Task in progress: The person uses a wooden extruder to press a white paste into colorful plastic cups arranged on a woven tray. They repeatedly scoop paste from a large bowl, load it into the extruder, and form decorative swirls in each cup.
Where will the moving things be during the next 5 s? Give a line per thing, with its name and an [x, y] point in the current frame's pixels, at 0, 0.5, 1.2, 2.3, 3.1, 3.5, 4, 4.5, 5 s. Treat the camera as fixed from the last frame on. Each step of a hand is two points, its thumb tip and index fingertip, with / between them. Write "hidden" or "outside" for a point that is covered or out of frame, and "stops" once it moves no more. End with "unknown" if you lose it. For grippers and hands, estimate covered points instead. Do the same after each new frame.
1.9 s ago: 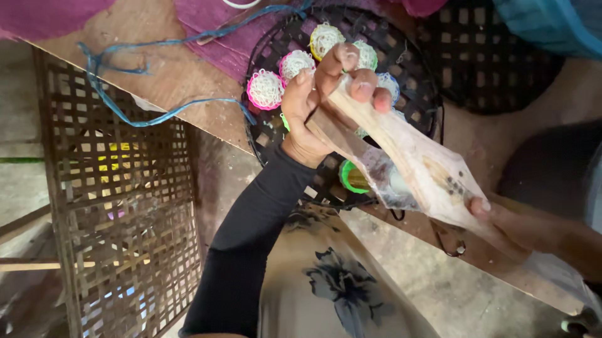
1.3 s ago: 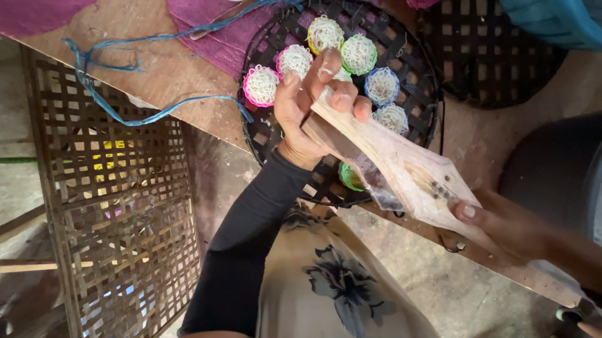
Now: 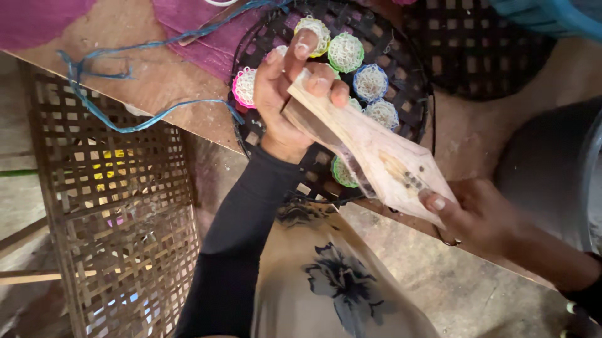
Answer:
wooden extruder plunger with white piston: [395, 174] [435, 180] [462, 160] [121, 163] [133, 150] [129, 145] [132, 146] [138, 141] [137, 141]
wooden extruder barrel with brass nozzle: [353, 169] [384, 170] [423, 141] [115, 195] [97, 181] [131, 181] [140, 182] [145, 177] [146, 178]
left hand: [274, 58]/[291, 66] [329, 62]/[366, 38] [350, 185]/[352, 154] [179, 165]/[160, 148] [178, 156]/[162, 145] [180, 154]/[171, 147] [186, 154]/[147, 133] [192, 152]/[153, 130] [191, 152]/[154, 131]
right hand: [423, 195]/[442, 224] [454, 212]/[447, 217] [468, 196]/[433, 193] [366, 167]/[372, 127] [369, 161]/[365, 131] [369, 163]/[360, 140] [376, 172]/[377, 153] [374, 169]/[382, 149] [374, 175]/[383, 153]

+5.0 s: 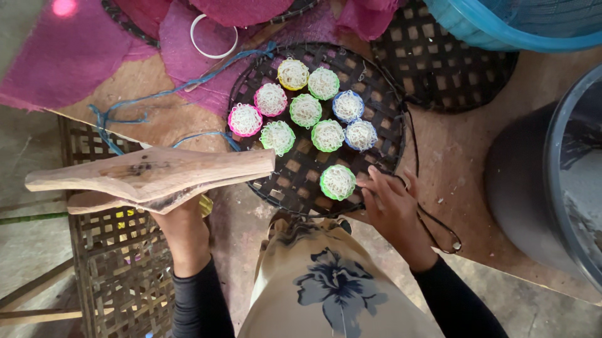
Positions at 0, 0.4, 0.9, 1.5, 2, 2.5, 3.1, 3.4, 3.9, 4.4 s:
wooden extruder plunger with white piston: [150, 173] [153, 170] [154, 170] [136, 185] [132, 183] [115, 205] [207, 193] [326, 176] [395, 168] [369, 175]
wooden extruder barrel with brass nozzle: [158, 205] [160, 203] [161, 203] [146, 217] [145, 216] [129, 238] [238, 209] [291, 195] [363, 183] [340, 186]
green plastic cup: [338, 182] [338, 182] [338, 182] [340, 182] [346, 167] [304, 159] stops
left hand: [196, 179]/[165, 163] [198, 178]/[163, 162] [196, 178]/[168, 163] [185, 188]/[162, 176] [180, 186]/[147, 172] [165, 203]/[136, 194] [239, 185]/[224, 176] [327, 185]/[317, 159] [262, 93]/[291, 106] [253, 106]/[267, 133]
right hand: [366, 189]/[370, 168] [367, 197]/[369, 183] [358, 188]/[362, 168] [336, 201]/[360, 153] [343, 184]/[364, 132] [309, 174]/[302, 132] [356, 173]/[357, 162] [387, 225]/[373, 194] [428, 182]/[419, 204] [402, 183]/[426, 208]

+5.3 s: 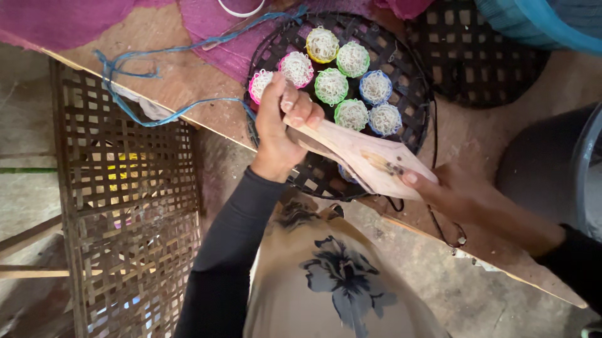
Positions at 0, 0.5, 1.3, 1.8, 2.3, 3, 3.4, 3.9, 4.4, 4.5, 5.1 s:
wooden extruder plunger with white piston: [381, 164] [384, 164] [405, 179] [441, 160] [366, 150] [218, 174] [220, 166] [213, 163] [237, 162] [262, 166] [475, 166]
wooden extruder barrel with brass nozzle: [346, 169] [340, 162] [372, 176] [413, 151] [317, 127] [130, 202] [123, 193] [119, 190] [148, 206] [180, 204] [415, 187]
left hand: [275, 75]/[282, 105] [277, 72]/[282, 104] [359, 163]/[360, 145] [331, 174]/[352, 162] [354, 170]/[341, 131] [263, 171]/[258, 144] [260, 163]/[255, 137] [247, 158]/[243, 128] [264, 155]/[251, 123] [268, 156]/[254, 117] [411, 167]/[441, 139]
right hand: [408, 179]/[437, 200] [410, 179]/[435, 198] [431, 194]/[428, 213] [458, 182]/[437, 201] [406, 183]/[390, 191] [370, 168]/[367, 146] [376, 168]/[371, 148] [353, 187]/[360, 160] [390, 164]/[387, 144] [429, 167]/[434, 148] [590, 55]/[594, 28]

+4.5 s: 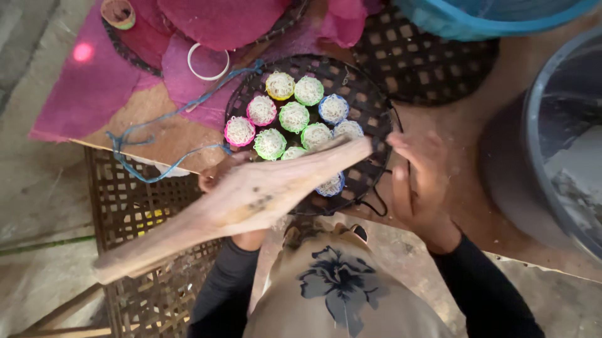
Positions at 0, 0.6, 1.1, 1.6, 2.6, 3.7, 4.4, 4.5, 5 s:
wooden extruder plunger with white piston: [249, 197] [411, 158] [550, 247] [576, 180] [547, 159] [358, 138] [361, 147] [366, 149] [334, 129]
wooden extruder barrel with brass nozzle: [182, 242] [373, 188] [338, 188] [348, 214] [345, 206] [271, 143] [280, 155] [281, 156] [248, 148]
left hand: [251, 187]/[236, 157] [366, 171]/[383, 141] [345, 212]/[353, 184] [370, 198]/[385, 171] [372, 192]/[376, 172] [311, 148]/[298, 130] [310, 166]/[303, 156] [313, 168]/[306, 156] [283, 119]/[271, 107]
right hand: [388, 168]/[386, 150] [454, 48]/[453, 27] [532, 250]/[584, 229] outside outside [442, 211]/[458, 209] [427, 181]/[418, 162] [439, 181]/[435, 159] [592, 206]/outside

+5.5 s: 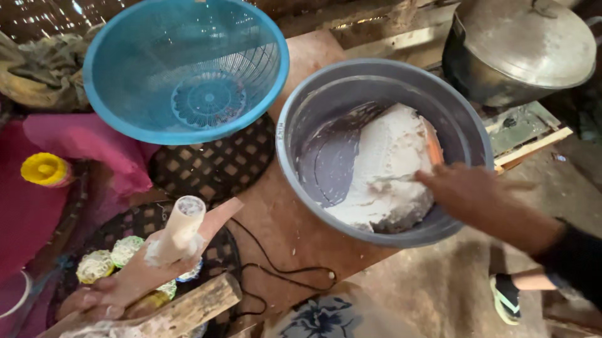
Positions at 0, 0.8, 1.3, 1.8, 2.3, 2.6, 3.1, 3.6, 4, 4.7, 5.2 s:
wooden extruder plunger with white piston: [171, 249] [171, 259] [175, 230] [164, 232] [167, 240] [175, 241] [169, 243] [172, 246] [176, 250] [226, 172] [189, 186]
wooden extruder barrel with brass nozzle: [122, 329] outside [134, 330] [132, 336] outside outside outside outside outside [272, 200] [270, 199]
long wooden spatula: [451, 182] [443, 176] [391, 206] [427, 213] [428, 192] [381, 186] [371, 184] [370, 179] [374, 176] [387, 182] [383, 189]
left hand: [75, 278]/[46, 285] [74, 294]/[40, 306] [92, 274]/[57, 284] [102, 278]/[67, 290] [105, 294]/[67, 308] [113, 301]/[73, 315] [114, 307]/[72, 324] [122, 313]/[78, 331] [133, 316]/[87, 335] [275, 191]/[244, 177] [250, 187]/[226, 175]
right hand: [442, 187]/[421, 174] [429, 185]/[411, 176] [375, 221]/[367, 210] [407, 236]/[386, 222] [399, 217]/[377, 210] [369, 204]/[361, 203] [360, 200]/[356, 200] [362, 190]/[352, 192] [364, 188]/[357, 188] [403, 181]/[391, 171] [323, 197]/[310, 183]

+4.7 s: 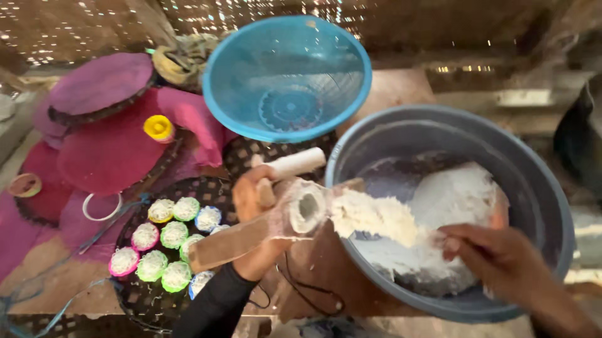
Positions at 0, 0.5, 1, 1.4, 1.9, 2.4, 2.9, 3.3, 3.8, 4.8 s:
wooden extruder plunger with white piston: [273, 171] [242, 172] [186, 157] [215, 170] [228, 154] [231, 139] [263, 280] [323, 254] [254, 305] [273, 265]
wooden extruder barrel with brass nozzle: [303, 208] [302, 207] [223, 184] [254, 223] [250, 205] [217, 173] [168, 226] [189, 277] [218, 321] [248, 280]
long wooden spatula: [423, 235] [381, 236] [260, 268] [228, 323] [241, 238] [370, 271] [385, 271] [385, 271] [385, 271] hidden
left hand: [309, 202]/[285, 180] [290, 191]/[272, 174] [227, 172]/[210, 163] [251, 194]/[232, 185] [266, 195]/[274, 180] [215, 168]/[215, 155] [186, 217]/[195, 198] [215, 279]/[210, 256] [240, 330]/[231, 301] [148, 224]/[164, 233]
right hand: [449, 243]/[440, 228] [351, 225]/[344, 207] [361, 294]/[350, 249] [309, 295]/[297, 253] [319, 252]/[327, 241] [421, 303]/[412, 287] [298, 252]/[264, 273] [331, 273]/[315, 249] outside/[267, 270] [332, 267]/[334, 289]

